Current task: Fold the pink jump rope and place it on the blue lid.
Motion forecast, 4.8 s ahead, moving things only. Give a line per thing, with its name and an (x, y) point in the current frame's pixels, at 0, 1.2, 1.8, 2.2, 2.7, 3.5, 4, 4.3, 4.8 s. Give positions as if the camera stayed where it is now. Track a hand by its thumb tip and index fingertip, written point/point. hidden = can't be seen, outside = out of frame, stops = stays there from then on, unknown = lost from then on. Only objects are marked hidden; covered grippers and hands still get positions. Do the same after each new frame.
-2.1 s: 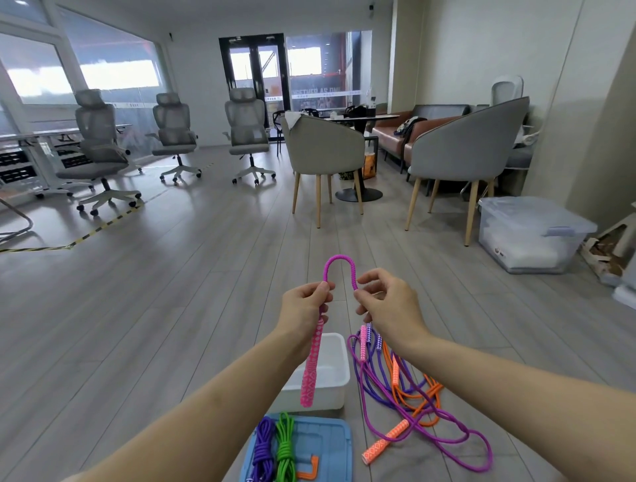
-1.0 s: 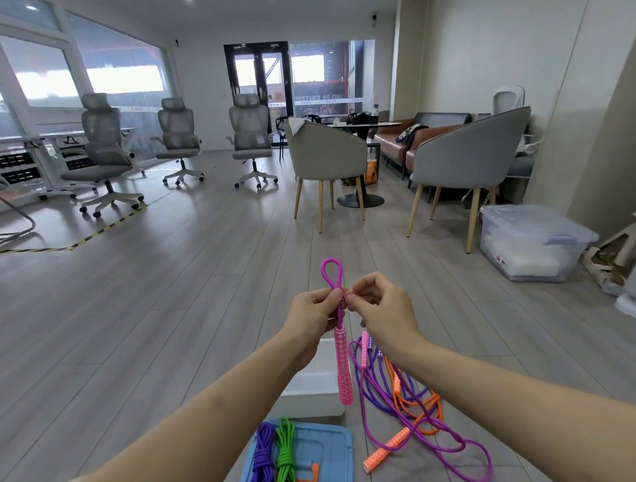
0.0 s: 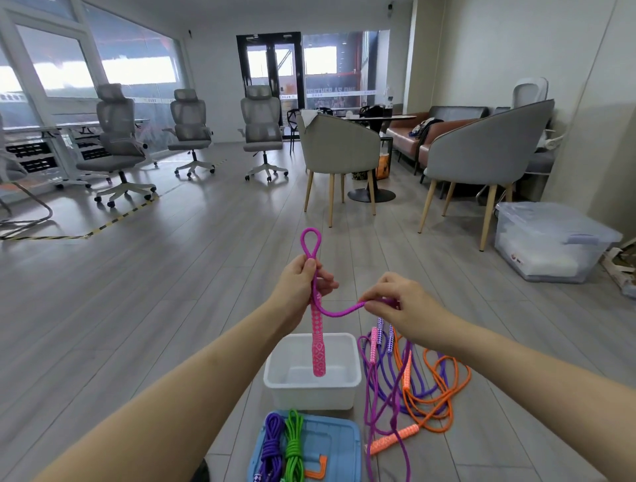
pink jump rope: (317, 298) (354, 317) (345, 300) (355, 299) (333, 291) (319, 278) (342, 299) (345, 298) (359, 308)
left hand: (310, 262)/(323, 270) (358, 293)/(368, 307) (347, 276)/(361, 286) (360, 278)/(375, 281) (336, 272)/(347, 283) (317, 242)/(329, 253) (355, 271)/(367, 290) (357, 275)/(365, 292) (375, 303)/(373, 323)
right hand: (365, 303)/(357, 303) (366, 298)/(368, 295) (394, 277)/(391, 283) (362, 276)/(361, 277) (358, 293)/(358, 293) (367, 302)/(361, 303) (352, 297)/(357, 286) (358, 301)/(367, 289) (374, 298)/(394, 290)

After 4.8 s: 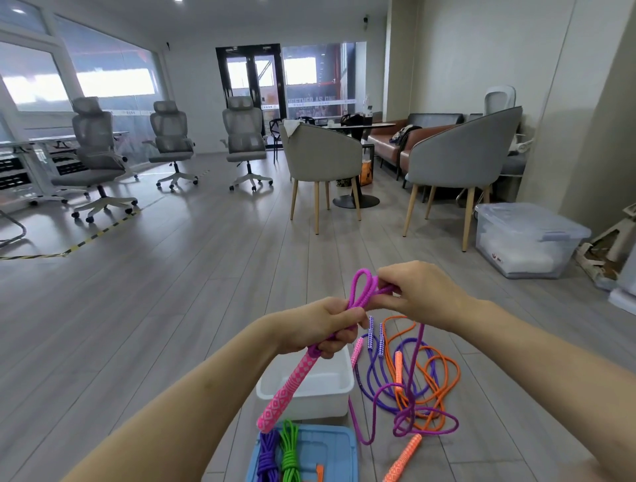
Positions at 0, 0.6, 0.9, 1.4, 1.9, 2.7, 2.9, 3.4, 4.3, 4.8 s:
pink jump rope: (348, 313) (333, 298) (341, 299) (342, 302) (302, 278) (332, 298) (339, 297) (333, 309) (334, 297) (324, 292)
left hand: (363, 307)/(362, 327) (343, 276)/(351, 289) (347, 274)/(357, 282) (345, 277)/(361, 285) (285, 245)/(297, 252) (342, 269)/(353, 283) (348, 274)/(361, 283) (355, 303)/(347, 315) (343, 273)/(354, 281) (324, 270)/(334, 279)
right hand: (362, 302)/(381, 294) (384, 267)/(371, 262) (355, 279)/(360, 277) (352, 283)/(369, 278) (330, 320)/(329, 327) (350, 287)/(347, 284) (350, 284)/(355, 279) (371, 277)/(387, 282) (356, 278)/(348, 272) (341, 294)/(344, 295)

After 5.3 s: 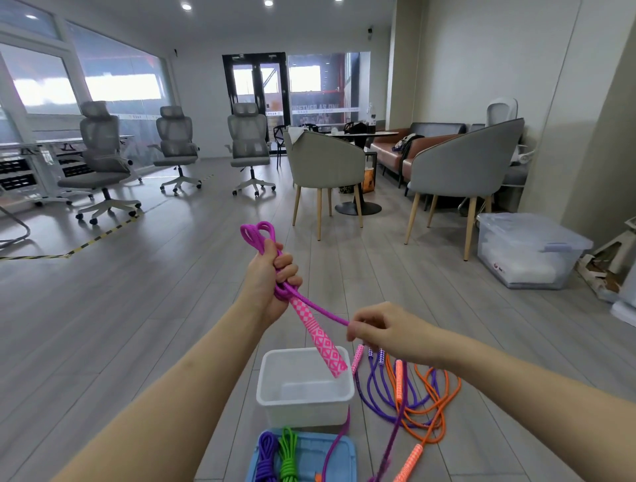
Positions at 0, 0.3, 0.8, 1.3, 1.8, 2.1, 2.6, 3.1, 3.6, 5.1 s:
pink jump rope: (281, 278) (304, 289) (332, 308) (325, 313) (331, 296) (337, 296) (305, 285) (278, 274) (322, 306) (323, 287)
left hand: (271, 238)/(283, 249) (314, 258)/(321, 271) (347, 285)/(360, 304) (351, 310)/(347, 319) (346, 281)/(351, 282) (349, 281)/(357, 281) (294, 251)/(302, 258) (277, 230)/(287, 242) (342, 284)/(347, 295) (344, 271)/(343, 275)
right hand: (347, 325)/(348, 340) (352, 301)/(349, 305) (345, 298)/(345, 296) (378, 279)/(393, 292) (373, 279)/(364, 269) (357, 288)/(349, 285) (337, 312)/(336, 321) (365, 313)/(371, 329) (355, 300)/(355, 301) (384, 284)/(379, 292)

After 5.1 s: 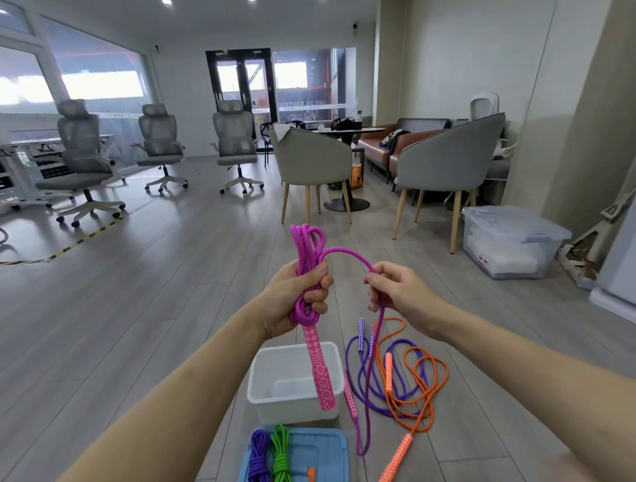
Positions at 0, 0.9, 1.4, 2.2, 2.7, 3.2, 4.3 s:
pink jump rope: (308, 283) (309, 284) (316, 284) (330, 296) (305, 271) (250, 259) (339, 339)
left hand: (327, 266)/(327, 270) (327, 266)/(334, 267) (336, 268)/(341, 269) (355, 283)/(355, 292) (306, 246)/(312, 249) (255, 226)/(258, 237) (342, 364)/(356, 320)
right hand: (368, 278)/(363, 286) (367, 275)/(355, 282) (367, 268)/(352, 268) (351, 262)/(349, 259) (334, 296)/(331, 306) (342, 306)/(340, 318) (359, 319)/(372, 329)

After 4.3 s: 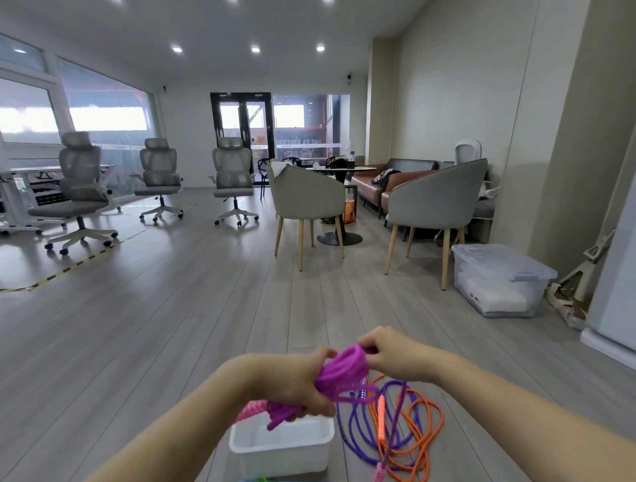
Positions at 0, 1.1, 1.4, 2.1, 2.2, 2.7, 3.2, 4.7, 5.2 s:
pink jump rope: (328, 383) (317, 340) (335, 404) (324, 333) (322, 336) (324, 401) (331, 338) (356, 312) (345, 312)
left hand: (330, 410)/(346, 362) (341, 317)/(340, 316) (346, 420)/(336, 389) (343, 309)/(341, 318) (349, 315)/(344, 325) (352, 386)/(320, 361) (351, 341)/(360, 326) (339, 326)/(345, 328) (352, 338)/(355, 329)
right hand: (349, 361)/(362, 371) (336, 340)/(342, 361) (346, 365)/(360, 377) (347, 344)/(353, 366) (351, 350)/(365, 372) (330, 362)/(340, 372) (346, 332)/(333, 333) (362, 305)/(351, 306) (355, 306)/(343, 307)

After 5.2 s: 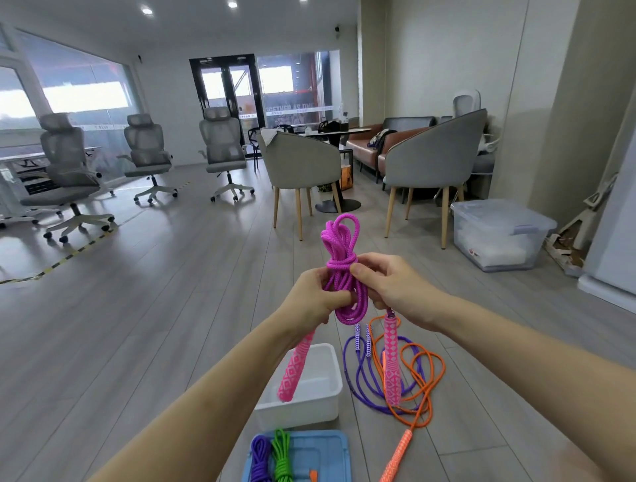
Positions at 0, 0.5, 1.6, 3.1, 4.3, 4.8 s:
pink jump rope: (344, 272) (346, 278) (339, 292) (341, 267) (329, 259) (325, 257)
left hand: (352, 297)/(354, 288) (352, 298)/(349, 272) (347, 274)/(346, 287) (332, 239)/(338, 258) (328, 246)/(335, 250) (325, 246)/(329, 249)
right hand: (353, 265)/(342, 267) (347, 290)/(335, 275) (342, 297)/(347, 298) (360, 321)/(356, 314) (331, 263)/(326, 264) (333, 277)/(329, 261)

